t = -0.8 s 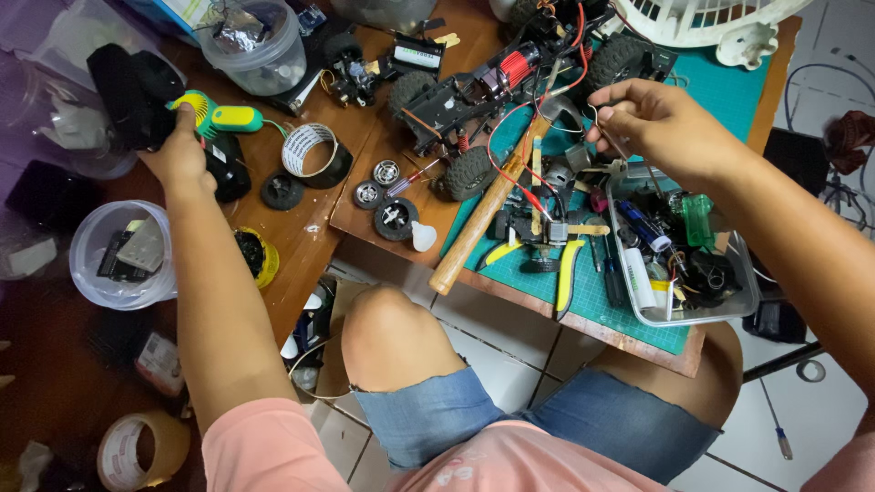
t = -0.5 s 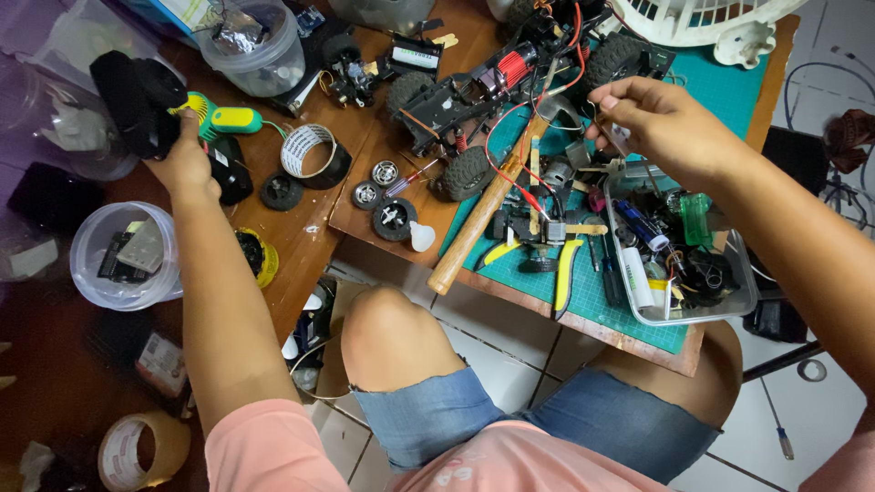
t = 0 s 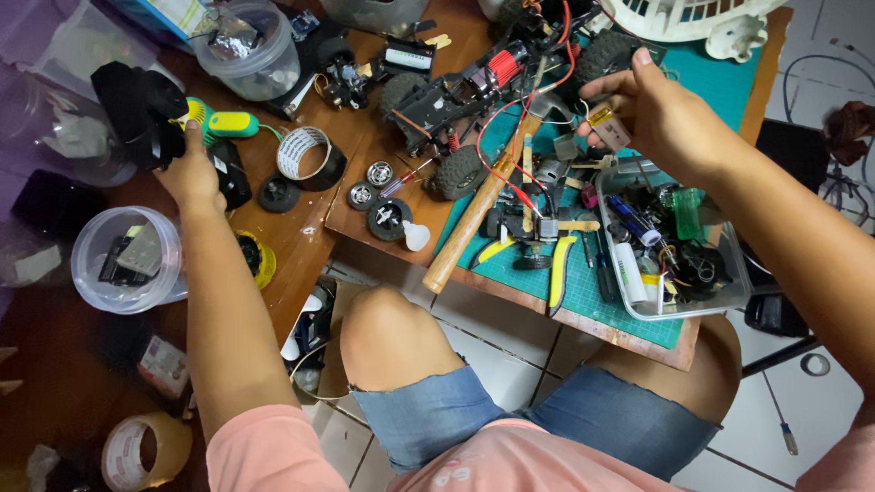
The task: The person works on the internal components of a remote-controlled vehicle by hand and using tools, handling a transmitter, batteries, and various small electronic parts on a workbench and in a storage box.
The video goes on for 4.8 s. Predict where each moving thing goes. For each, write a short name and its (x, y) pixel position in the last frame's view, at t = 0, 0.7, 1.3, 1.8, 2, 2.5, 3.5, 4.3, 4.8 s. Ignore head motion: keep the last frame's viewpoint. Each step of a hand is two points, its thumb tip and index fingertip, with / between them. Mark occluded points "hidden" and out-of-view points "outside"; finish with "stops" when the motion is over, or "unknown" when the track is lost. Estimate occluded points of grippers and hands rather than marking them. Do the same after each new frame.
black RC transmitter: (153, 126) (157, 125) (184, 135) stops
small silver LiPo battery with yellow tape: (608, 128) (607, 131) (602, 126) (611, 132) (608, 126) (603, 122) (630, 250) (620, 265) (586, 264)
left hand: (192, 125)/(162, 125) (199, 132)/(176, 119) (221, 177)/(181, 168) (570, 159)/(567, 128) (575, 158)/(574, 140) (575, 151)/(570, 146) (581, 162)/(577, 158) (640, 292)/(637, 245) (585, 282)/(577, 261)
right hand: (640, 53)/(584, 96) (659, 46)/(581, 98) (604, 138)/(584, 111) (606, 145)/(596, 135) (603, 141)/(596, 132) (591, 135)/(600, 95) (636, 253)/(661, 209) (605, 290)/(637, 248) (574, 300)/(606, 252)

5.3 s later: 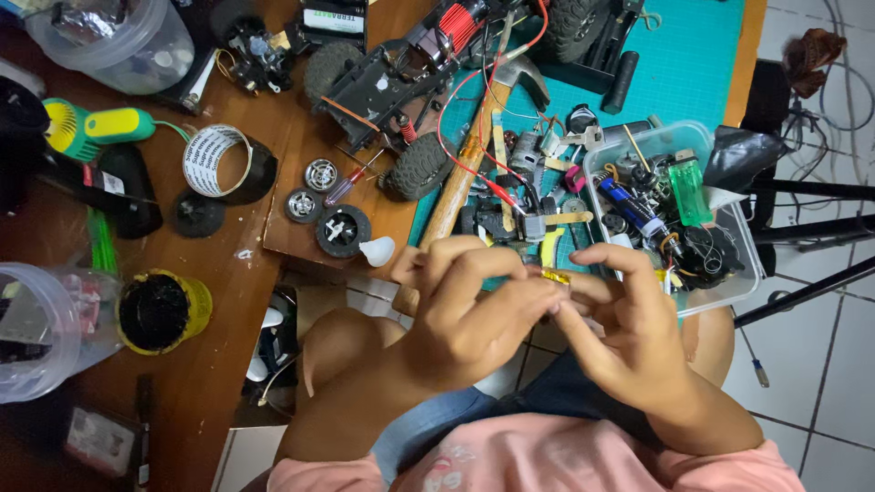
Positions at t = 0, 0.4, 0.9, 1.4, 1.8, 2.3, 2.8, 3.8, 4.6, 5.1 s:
small silver LiPo battery with yellow tape: (554, 279) (545, 296) (544, 297) (549, 298) (547, 303) (554, 316) hidden hidden (697, 286) (697, 286)
left hand: (551, 290)/(546, 281) (526, 273)/(512, 262) (529, 273)/(524, 254) (531, 289)/(542, 267) (543, 294)/(544, 271) (560, 331)/(541, 268) (558, 414)/(547, 350) (555, 325)/(557, 310) (547, 430)/(534, 422) outside
right hand: (559, 306)/(582, 257) (562, 311)/(562, 265) (563, 310)/(567, 268) (559, 312)/(580, 277) (560, 313)/(579, 279) (567, 329)/(588, 295) (618, 440)/(652, 418) (731, 310)/(753, 303) (655, 408)/(674, 401) (656, 456)/(654, 420)

